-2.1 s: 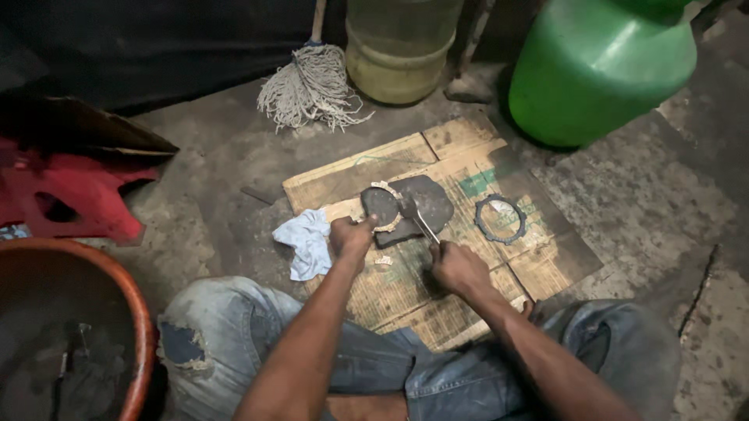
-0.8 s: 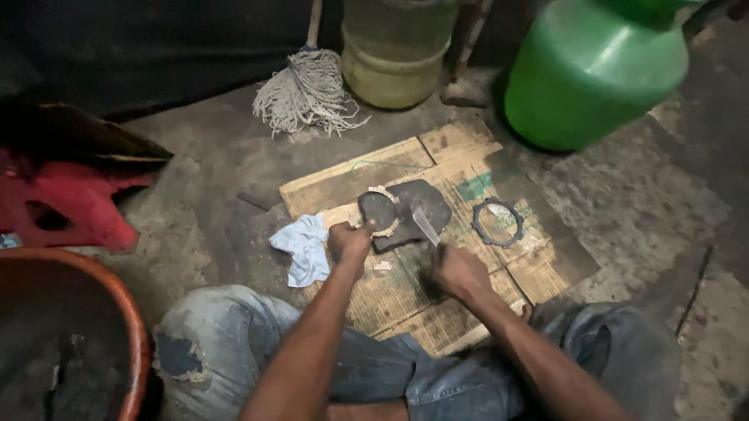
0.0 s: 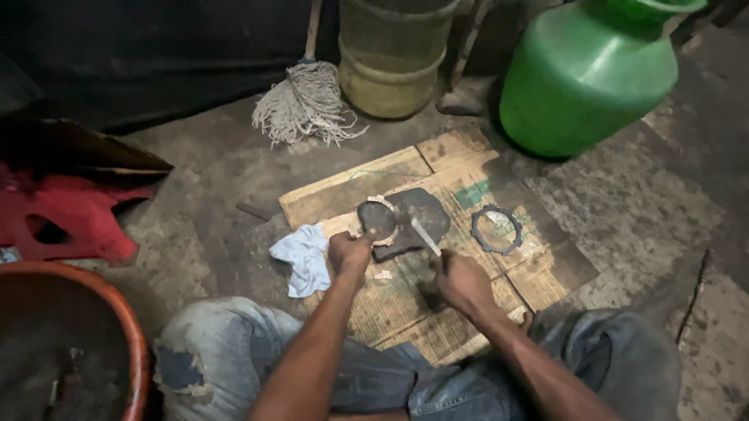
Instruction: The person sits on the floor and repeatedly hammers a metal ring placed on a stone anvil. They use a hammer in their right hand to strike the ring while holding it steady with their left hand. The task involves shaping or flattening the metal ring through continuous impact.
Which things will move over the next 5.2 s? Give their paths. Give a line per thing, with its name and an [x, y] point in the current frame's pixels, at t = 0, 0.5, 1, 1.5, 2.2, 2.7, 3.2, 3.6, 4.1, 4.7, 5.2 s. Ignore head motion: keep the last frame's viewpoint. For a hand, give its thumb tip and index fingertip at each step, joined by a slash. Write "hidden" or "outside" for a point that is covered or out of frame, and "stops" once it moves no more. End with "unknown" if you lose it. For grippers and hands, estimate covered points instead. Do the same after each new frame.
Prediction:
steel open-end wrench: [426, 237] [442, 213] [421, 239] [437, 218] [436, 214] [419, 238] [437, 216] [430, 209] [439, 198] [419, 231] [445, 197]
left hand: [375, 234]/[361, 247] [376, 234]/[362, 249] [375, 232]/[361, 247] [375, 234]/[362, 248] [373, 233]/[360, 249] [374, 233]/[360, 246] [375, 233]/[361, 250] [374, 238]/[349, 230] [374, 230]/[350, 222] [369, 234]/[364, 231] [370, 237]/[365, 239]
right hand: [436, 263]/[438, 259] [444, 248]/[448, 252] [430, 267]/[436, 266] [443, 250]/[447, 252] [441, 247]/[444, 249] [434, 270]/[439, 266] [445, 246]/[446, 252] [440, 235]/[445, 229] [453, 225]/[458, 228] [442, 253]/[447, 254] [460, 227]/[456, 233]

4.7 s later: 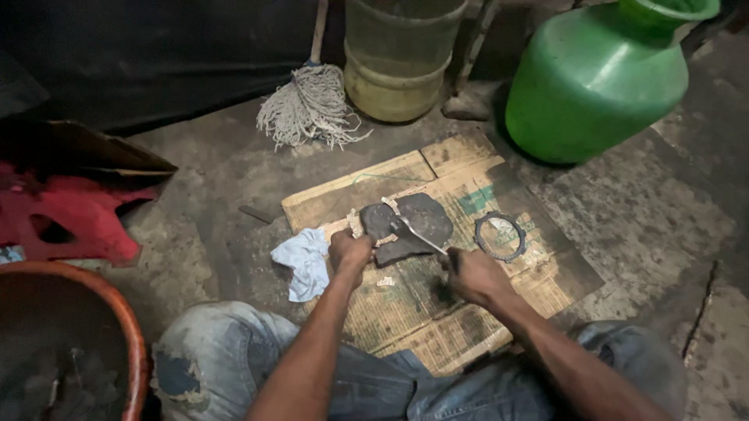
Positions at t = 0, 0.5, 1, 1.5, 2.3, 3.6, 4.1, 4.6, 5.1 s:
steel open-end wrench: [421, 237] [448, 203] [442, 235] [436, 233] [444, 215] [436, 230] [429, 238] [433, 229] [441, 230]
right hand: [444, 260]/[449, 261] [463, 234]/[458, 240] [445, 249]/[449, 262] [450, 258]/[455, 261] [454, 244]/[455, 247] [449, 256]/[447, 256] [437, 261]/[443, 268] [444, 255]/[445, 257] [443, 255]/[449, 246]

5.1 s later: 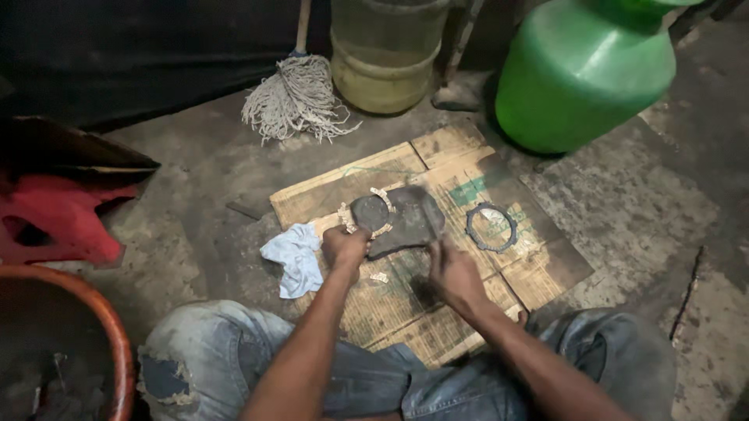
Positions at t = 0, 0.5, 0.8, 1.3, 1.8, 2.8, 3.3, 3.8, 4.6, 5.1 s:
steel open-end wrench: [432, 222] [416, 231] [413, 235] [430, 211] [435, 215] [442, 193] [421, 231] [424, 220] [439, 200] [413, 234]
right hand: [434, 247]/[440, 238] [424, 261]/[435, 257] [423, 266]/[430, 261] [440, 239]/[445, 239] [435, 244]/[440, 240] [448, 232]/[447, 234] [428, 253]/[436, 253] [436, 243]/[438, 246] [445, 229]/[449, 234] [426, 267]/[431, 258]

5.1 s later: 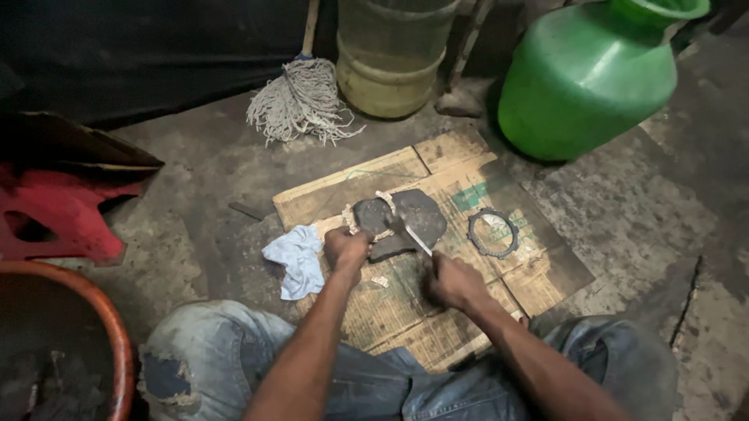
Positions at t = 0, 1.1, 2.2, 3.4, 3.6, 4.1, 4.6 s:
steel open-end wrench: [415, 237] [420, 233] [417, 233] [422, 237] [441, 206] [419, 239] [433, 220]
left hand: [368, 236]/[363, 239] [368, 237]/[364, 241] [365, 238]/[341, 220] [380, 237]/[333, 208] stops
right hand: [428, 271]/[433, 262] [428, 260]/[440, 260] [427, 262]/[439, 261] [430, 260]/[439, 260] [448, 236]/[448, 243] [430, 263]/[435, 255] [441, 246]/[445, 250]

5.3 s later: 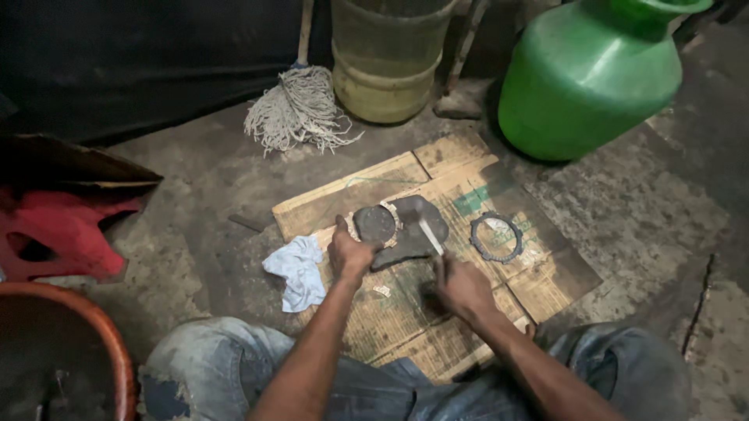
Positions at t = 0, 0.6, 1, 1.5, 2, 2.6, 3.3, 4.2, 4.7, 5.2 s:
steel open-end wrench: [431, 236] [441, 221] [428, 238] [433, 228] [422, 244] [421, 242] [427, 233] [435, 225] [418, 245] [427, 227]
right hand: [436, 258]/[444, 261] [445, 248]/[450, 252] [433, 261]/[444, 267] [442, 253]/[448, 259] [421, 268]/[441, 271] [429, 261]/[439, 269] [433, 255]/[440, 260] [441, 250]/[445, 261] [429, 265]/[439, 268] [435, 254]/[439, 261]

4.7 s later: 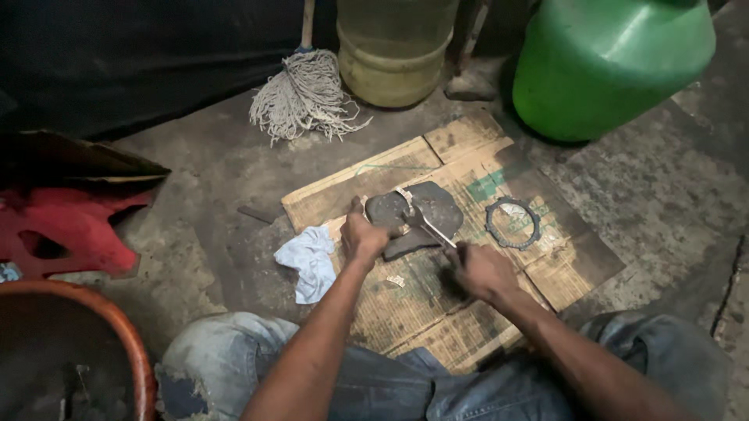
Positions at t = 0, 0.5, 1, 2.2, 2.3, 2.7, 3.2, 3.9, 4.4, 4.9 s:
steel open-end wrench: [435, 232] [445, 213] [437, 232] [430, 236] [444, 221] [440, 228] [446, 215] [437, 234] [456, 218] [461, 221]
left hand: [398, 233]/[353, 197] [399, 234]/[353, 199] [401, 235]/[355, 205] [403, 232]/[355, 211] [402, 232]/[351, 210] [403, 232]/[355, 209] [402, 234]/[358, 212] [403, 233]/[358, 212] [379, 230]/[341, 202] [359, 207]/[357, 194]
right hand: [449, 252]/[458, 255] [455, 241]/[458, 247] [447, 251]/[456, 258] [442, 255]/[447, 262] [451, 245]/[456, 252] [442, 264]/[457, 261] [453, 239]/[458, 252] [446, 258]/[458, 254] [462, 237]/[467, 245] [464, 237]/[471, 237]

